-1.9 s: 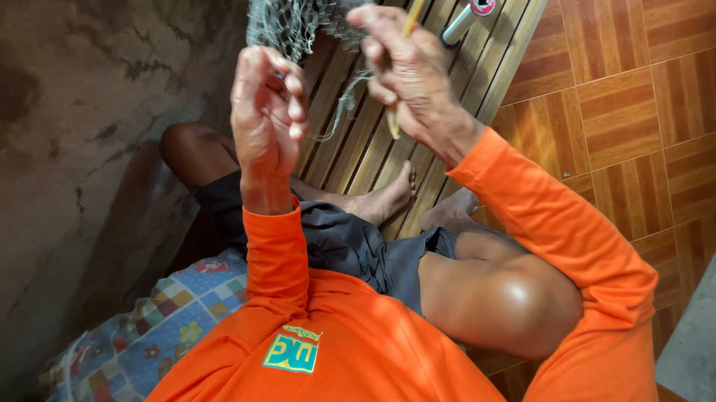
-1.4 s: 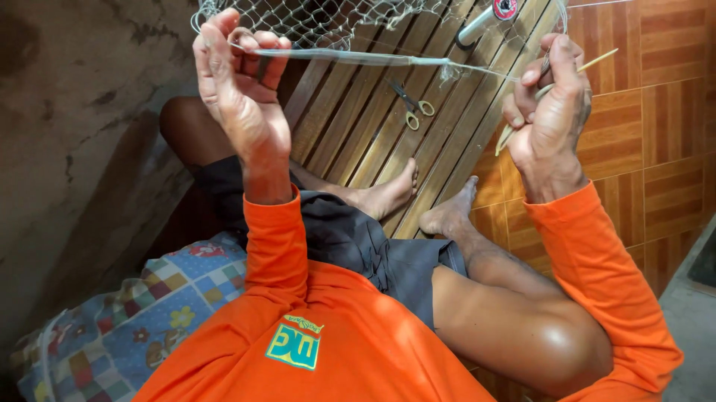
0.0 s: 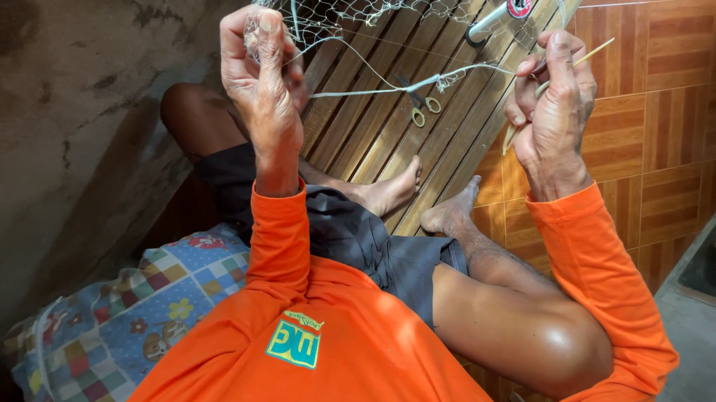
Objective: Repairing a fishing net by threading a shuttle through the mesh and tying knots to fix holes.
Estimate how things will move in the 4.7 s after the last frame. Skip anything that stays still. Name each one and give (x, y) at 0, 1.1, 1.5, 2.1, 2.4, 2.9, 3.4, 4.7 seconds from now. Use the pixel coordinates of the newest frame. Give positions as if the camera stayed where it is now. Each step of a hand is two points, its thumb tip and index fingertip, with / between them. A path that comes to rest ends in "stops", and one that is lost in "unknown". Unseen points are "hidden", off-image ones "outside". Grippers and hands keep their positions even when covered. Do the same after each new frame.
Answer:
pale mesh fishing net: (358, 20) (364, 36) (360, 34) (309, 37) (294, 39) (305, 37) (312, 42) (307, 24)
yellow bamboo netting shuttle: (545, 88) (517, 96) (512, 102) (526, 96) (573, 73) (510, 194) (482, 129) (362, 120)
left hand: (272, 30)/(269, 22) (259, 36)/(258, 29) (259, 37)/(259, 32) (258, 42)/(256, 29) (258, 43)/(252, 35) (269, 40)/(260, 27) (274, 43)/(267, 30) (286, 47)/(280, 36)
right hand: (564, 41)/(548, 41) (522, 53)/(509, 56) (511, 60)/(500, 62) (535, 62)/(521, 57) (595, 58)/(586, 52) (511, 191)/(476, 180) (494, 99)/(463, 90) (363, 112)/(366, 43)

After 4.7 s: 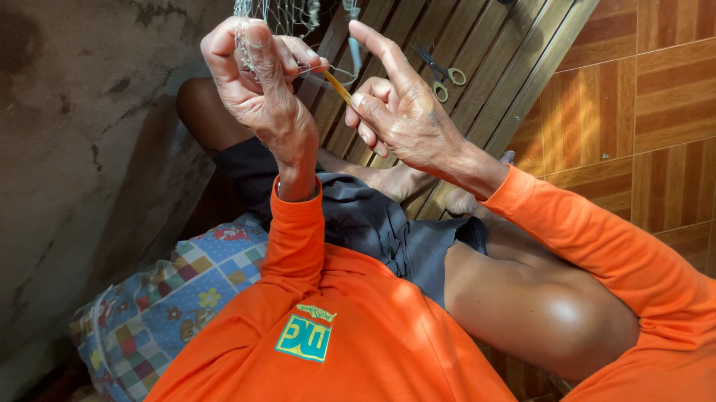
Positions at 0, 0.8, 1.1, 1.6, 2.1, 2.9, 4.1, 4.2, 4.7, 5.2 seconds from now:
pale mesh fishing net: (280, 16) (290, 24) (287, 28) (277, 38) (276, 48) (280, 48) (319, 52) (304, 49) (249, 48) (276, 40)
yellow bamboo netting shuttle: (358, 108) (382, 92) (420, 51) (464, 73) (377, 46) (360, 61) (393, 72) (375, 82) (400, 119) (375, 87)
left hand: (260, 44)/(254, 32) (264, 47)/(264, 32) (259, 41)/(252, 26) (252, 45)/(245, 33) (240, 56)/(228, 34) (253, 64)/(240, 39) (264, 49)/(264, 35) (257, 48)/(257, 37) (205, 52)/(190, 23) (218, 52)/(215, 24)
right hand: (357, 100)/(356, 25) (375, 48)/(364, 44) outside outside (379, 51)/(357, 31) (370, 75)/(332, 45) (341, 85)/(316, 94) (325, 93)/(310, 92) (376, 129)/(366, 122) (347, 44)/(339, 59)

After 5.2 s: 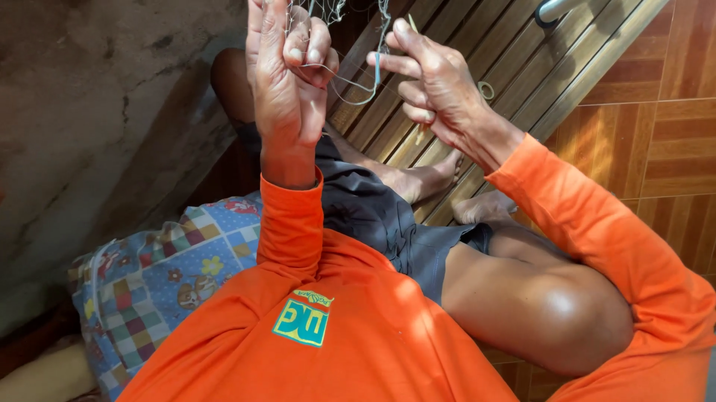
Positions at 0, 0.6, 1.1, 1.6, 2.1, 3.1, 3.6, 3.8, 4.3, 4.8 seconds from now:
pale mesh fishing net: (333, 11) (350, 25) (388, 27) (396, 21) (389, 20) (403, 23) (402, 19) (404, 20) (398, 11) (398, 12)
yellow bamboo netting shuttle: (420, 78) (480, 61) (519, 63) (521, 63) (531, 62) (546, 59) (542, 60) (537, 66) (523, 75) (511, 79)
left hand: (274, 10)/outside (277, 5)/outside (343, 14)/(353, 4) (344, 11)/outside (340, 10)/(354, 16) (377, 29)/(361, 12) (395, 33)/(362, 9) (400, 36)/(358, 19) (403, 36)/(355, 20) (408, 37)/(360, 23)
right hand: (406, 28)/(387, 44) (461, 18)/(436, 29) (507, 24)/(481, 36) (506, 34)/(482, 44) (515, 32)/(495, 36) (529, 24)/(508, 28) (523, 31)/(503, 33) (516, 33)/(498, 37) (496, 51)/(481, 52) (479, 63)/(466, 59)

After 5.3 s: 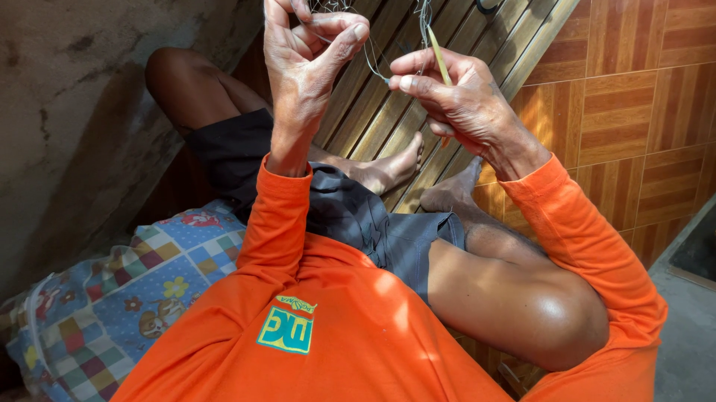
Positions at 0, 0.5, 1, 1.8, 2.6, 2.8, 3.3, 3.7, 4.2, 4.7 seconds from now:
pale mesh fishing net: (341, 9) (344, 8) (315, 4) outside (352, 7) (356, 8) (353, 11) (334, 9) (308, 0) outside
yellow bamboo netting shuttle: (446, 83) (438, 83) (448, 74) (401, 109) (416, 64) (423, 34) (490, 55) (504, 62) (417, 21) outside
left hand: (356, 38)/(306, 23) (359, 35)/(309, 24) (347, 26)/(296, 23) (355, 33)/(301, 22) (377, 48)/(326, 33) (375, 49)/(325, 35) (374, 51)/(325, 37) (353, 41)/(305, 30) (325, 42)/(275, 33) (313, 54)/(261, 36)
right hand: (406, 82)/(399, 71) (405, 85)/(393, 58) (472, 43)/(430, 37) (393, 88)/(391, 21) (415, 31)/(407, 23) (480, 9)/outside outside outside (409, 27)/outside (378, 21)/outside

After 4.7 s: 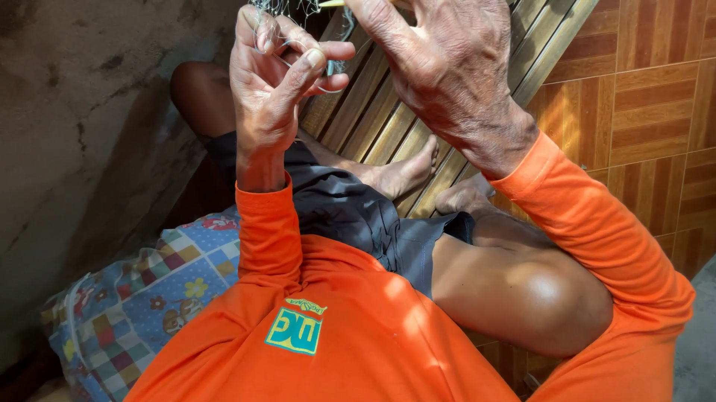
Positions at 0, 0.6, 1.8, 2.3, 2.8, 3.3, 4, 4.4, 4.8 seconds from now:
pale mesh fishing net: (296, 11) (314, 20) (343, 26) (317, 19) (299, 18) (291, 16) (300, 18) stops
yellow bamboo netting shuttle: (358, 4) (371, 16) (390, 55) (379, 151) (431, 112) (424, 105) (409, 95) (419, 67) (413, 73)
left hand: (317, 60)/(269, 46) (323, 69)/(275, 53) (326, 70)/(291, 58) (312, 63)/(282, 59) (314, 59)/(261, 54) (312, 57)/(258, 50) (313, 56)/(262, 44) (309, 59)/(268, 46) (310, 72)/(271, 45)
right hand: (375, 24)/outside (373, 32)/(363, 20) (350, 91)/(327, 93) (361, 181)/(359, 187) (418, 120)/(403, 104) (413, 114)/(399, 97) (395, 105)/(384, 87) (390, 75)/(373, 56) (395, 79)/(373, 59)

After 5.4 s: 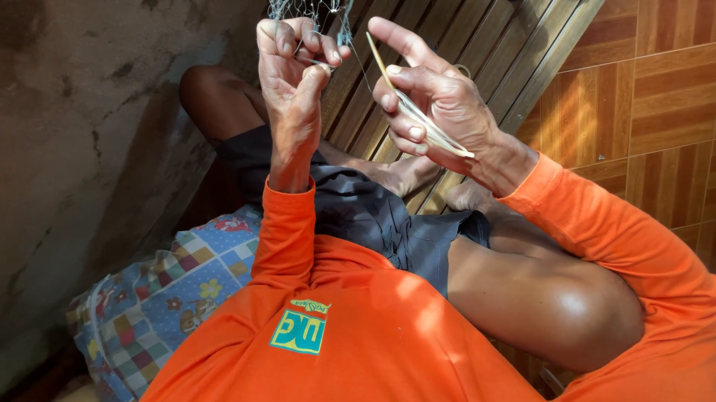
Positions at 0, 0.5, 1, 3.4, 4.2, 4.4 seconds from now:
pale mesh fishing net: (309, 11) (340, 7) (343, 7) (299, 40) (326, 36) (322, 40)
yellow bamboo netting shuttle: (407, 107) (405, 112) (402, 109) (475, 64) (434, 88) (436, 86)
left hand: (327, 70)/(290, 51) (348, 53)/(320, 48) (368, 57)/(337, 46) (269, 50)/(263, 52) (286, 41)/(273, 57) (284, 39)/(273, 61)
right hand: (397, 74)/(373, 25) (396, 76)/(378, 34) (392, 77)/(378, 23) outside (408, 32)/(384, 45) (415, 29)/(395, 43)

